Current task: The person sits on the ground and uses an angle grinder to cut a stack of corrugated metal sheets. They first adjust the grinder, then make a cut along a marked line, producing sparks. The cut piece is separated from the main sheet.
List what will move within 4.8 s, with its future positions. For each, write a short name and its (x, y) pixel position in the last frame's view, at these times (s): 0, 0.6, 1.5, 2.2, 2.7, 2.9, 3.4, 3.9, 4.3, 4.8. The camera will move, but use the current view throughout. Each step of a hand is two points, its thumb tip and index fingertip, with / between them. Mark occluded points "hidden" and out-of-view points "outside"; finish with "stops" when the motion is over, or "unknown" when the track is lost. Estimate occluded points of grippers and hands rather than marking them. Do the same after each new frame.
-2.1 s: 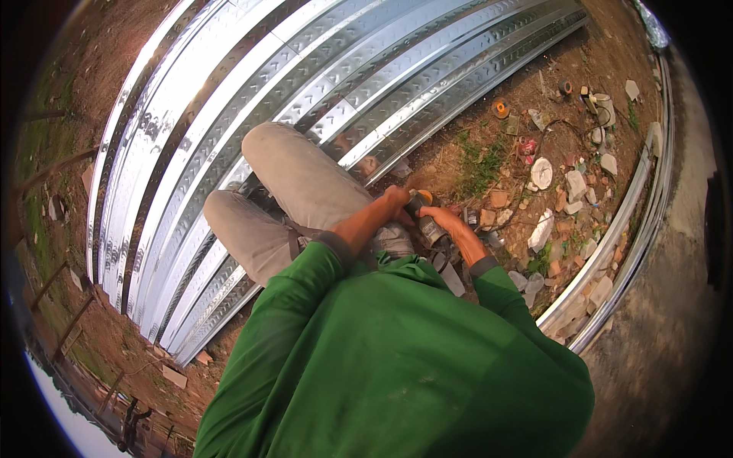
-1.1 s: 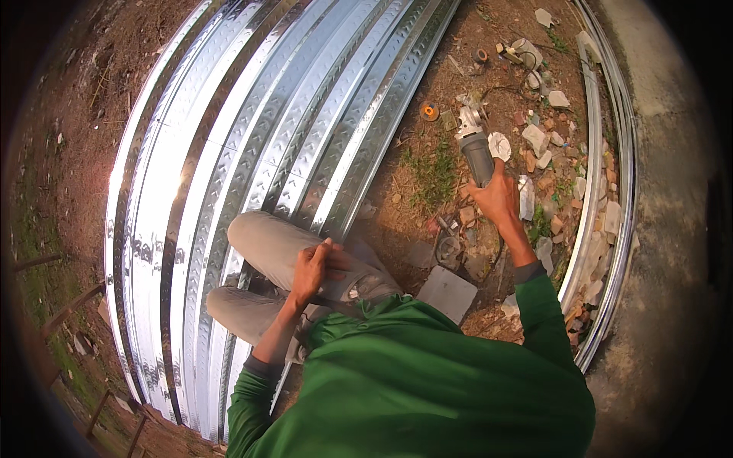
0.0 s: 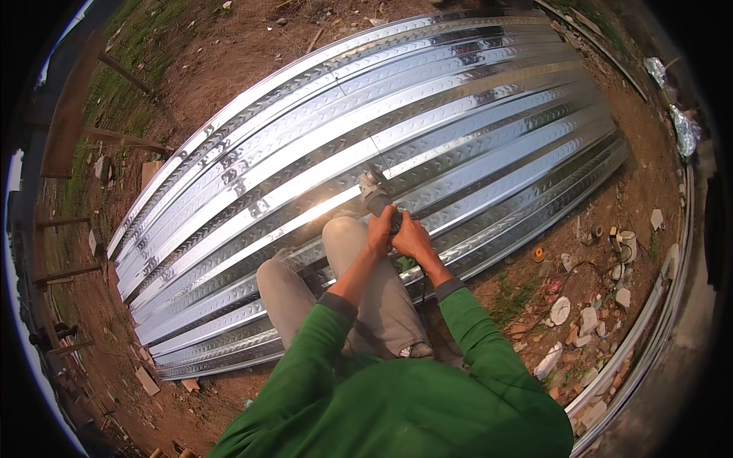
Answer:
grey corded angle grinder: (378, 198) (387, 193) (444, 220) (431, 170) (426, 174) (425, 174) (427, 173) (426, 175) (426, 178) (429, 183)
left hand: (398, 206)/(397, 214) (403, 194)/(403, 201) (451, 219)/(450, 234) (278, 267)/(262, 260) stops
right hand: (397, 236)/(406, 216) (399, 220)/(405, 207) (461, 235)/(436, 239) (431, 192)/(442, 181) (426, 194)/(439, 183) (424, 195)/(439, 184) (427, 193)/(439, 182) (425, 196)/(438, 184) (426, 200)/(442, 186) (427, 204)/(445, 192)

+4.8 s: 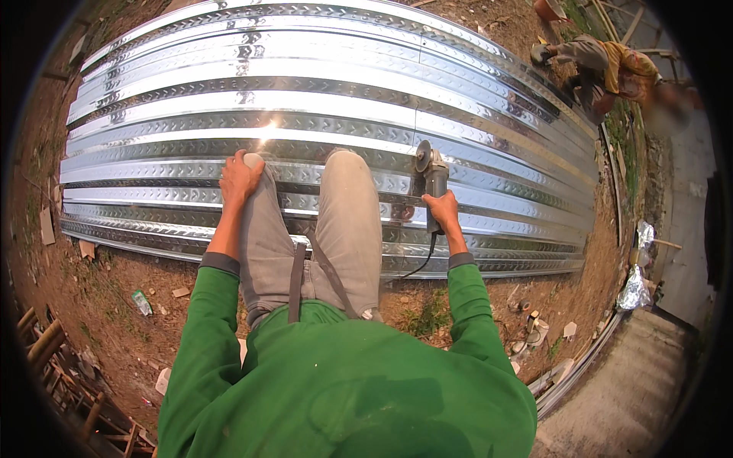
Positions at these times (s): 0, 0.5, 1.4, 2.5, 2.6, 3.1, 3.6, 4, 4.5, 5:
grey corded angle grinder: (435, 181) (434, 185) (434, 191) (433, 203) (433, 203) (432, 214) (432, 215) (431, 219) (429, 223) (428, 225)
right hand: (424, 197)/(441, 197) (422, 201)/(441, 201) (421, 209)/(438, 207) (422, 220)/(440, 218) (422, 221)/(439, 219) (421, 231)/(440, 228) (420, 232)/(439, 229) (419, 237)/(439, 232) (417, 241)/(438, 233) (415, 243)/(437, 237)

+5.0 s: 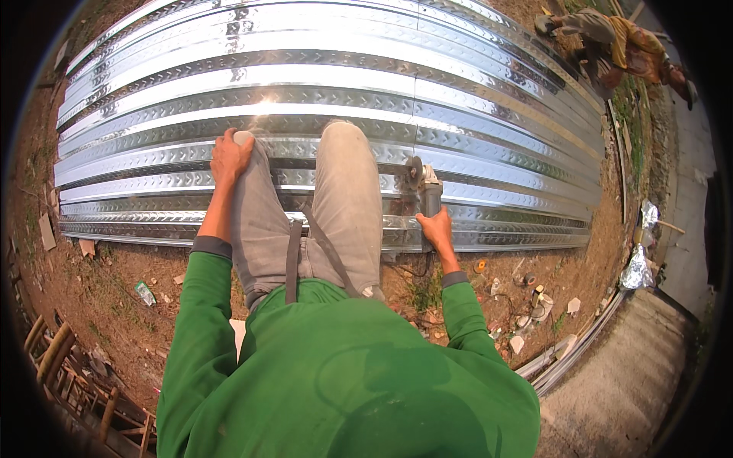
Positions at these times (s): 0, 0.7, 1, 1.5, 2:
grey corded angle grinder: (431, 197) (429, 200) (428, 201) (437, 207) (440, 240)
left hand: (250, 139)/(233, 130) (250, 138)/(233, 129) (251, 138)/(233, 130) (252, 137)/(233, 129) (203, 164)/(198, 163)
right hand: (418, 215)/(440, 208) (417, 220)/(437, 214) (416, 220)/(438, 213) (424, 224)/(439, 221) (428, 256)/(443, 249)

